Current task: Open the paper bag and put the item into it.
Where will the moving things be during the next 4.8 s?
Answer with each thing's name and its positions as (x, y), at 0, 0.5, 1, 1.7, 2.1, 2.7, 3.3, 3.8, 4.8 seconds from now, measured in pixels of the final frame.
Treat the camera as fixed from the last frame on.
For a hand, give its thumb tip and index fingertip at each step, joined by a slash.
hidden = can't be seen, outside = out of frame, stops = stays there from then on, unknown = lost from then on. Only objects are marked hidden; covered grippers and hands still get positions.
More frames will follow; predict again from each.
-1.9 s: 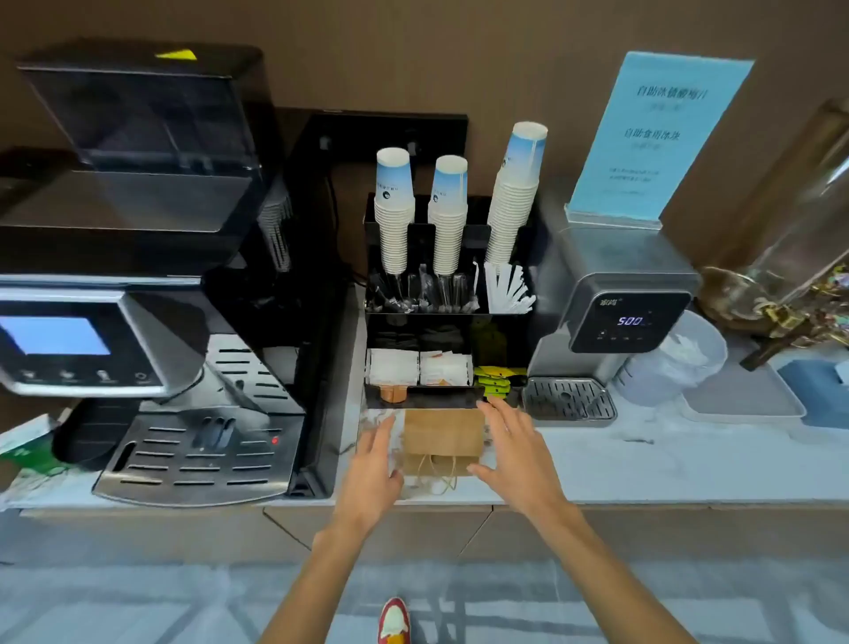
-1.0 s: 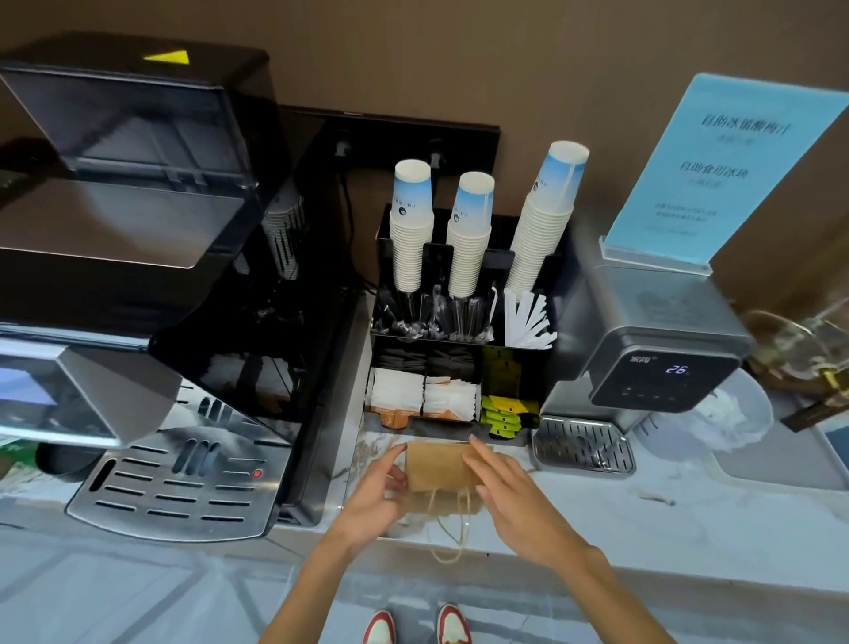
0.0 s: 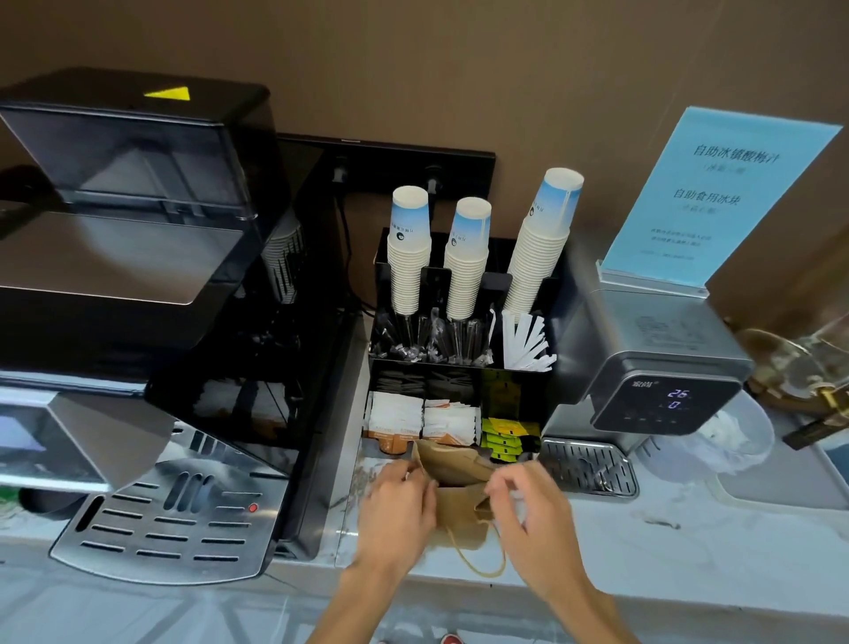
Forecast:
brown paper bag with handles: (456, 497) (462, 510) (476, 503) (490, 491) (500, 502) (497, 512) (494, 516) (488, 513) (488, 489)
blue and white paper cup: hidden (449, 498) (451, 496) (462, 507) (461, 505) (457, 504) hidden hidden (481, 497)
left hand: (431, 476)/(426, 486) (427, 480)/(431, 486) (420, 489)/(420, 496) (428, 508)/(434, 479) (432, 511)/(436, 485) (428, 512)/(433, 492) (428, 514)/(432, 496) (427, 509)/(425, 491) (452, 478)/(446, 467)
right hand: (494, 481)/(489, 495) (462, 493)/(459, 486) (473, 553)/(444, 463) (461, 488)/(463, 479) (473, 497)/(476, 491) (471, 502)/(471, 486) (446, 494)/(443, 493) (438, 499)/(434, 492) (524, 467)/(553, 454)

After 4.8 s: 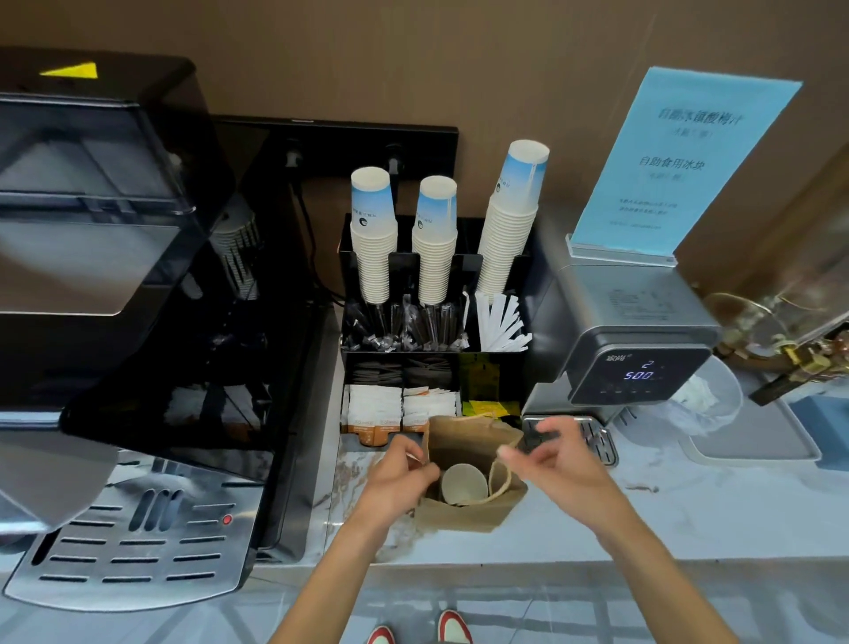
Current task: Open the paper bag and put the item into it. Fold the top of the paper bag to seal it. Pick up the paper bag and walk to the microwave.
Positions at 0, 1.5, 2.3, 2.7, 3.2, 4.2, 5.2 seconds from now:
brown paper bag with handles: (470, 475) (465, 519) (465, 515) (465, 518) (465, 506) (536, 272) outside
left hand: (433, 468)/(426, 458) (456, 503)/(466, 487) (446, 502)/(450, 499) (426, 519)/(423, 530) (430, 491)/(427, 508) (459, 180)/(454, 227) outside
right hand: (502, 452)/(531, 436) (460, 511)/(450, 479) (488, 505)/(477, 504) (495, 520)/(500, 522) (498, 494)/(521, 506) (621, 209)/(607, 201) outside

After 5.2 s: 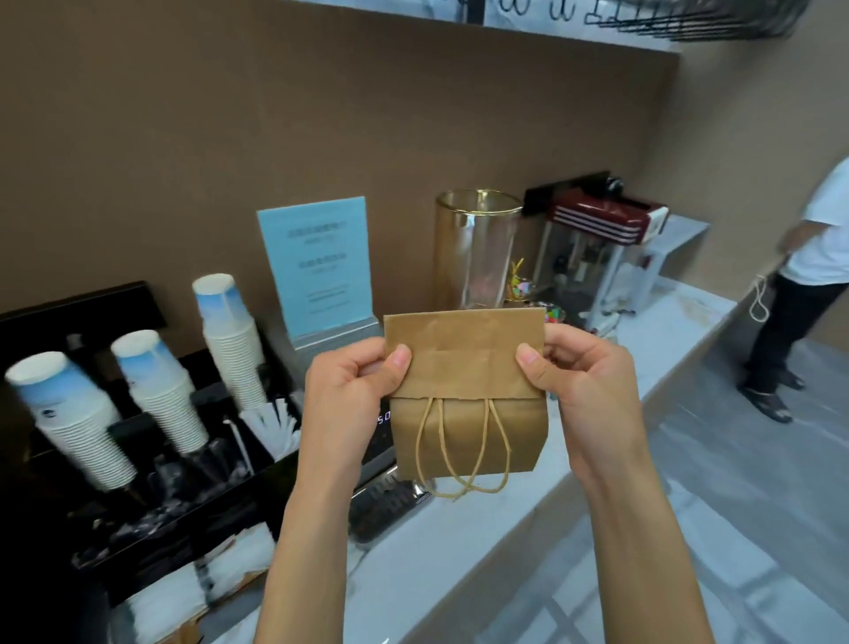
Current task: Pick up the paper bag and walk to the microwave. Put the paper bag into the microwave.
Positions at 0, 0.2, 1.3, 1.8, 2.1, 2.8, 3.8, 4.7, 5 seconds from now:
brown paper bag with handles: (468, 394) (548, 369) (691, 268) (726, 250) (755, 237) (720, 245) (705, 281) stops
left hand: (406, 351)/(419, 357) (490, 331)/(507, 334) (658, 252)/(662, 261) (693, 244)/(710, 239) (721, 234)/(727, 237) (697, 249)/(703, 244) (698, 284)/(693, 285) (692, 283)/(687, 285) (694, 277)/(690, 286)
right hand: (519, 354)/(508, 337) (583, 335)/(580, 320) (712, 255)/(709, 245) (737, 242)/(735, 233) (758, 227)/(757, 220) (719, 240)/(723, 236) (705, 278)/(699, 280) (699, 274)/(684, 276) (703, 274)/(684, 275)

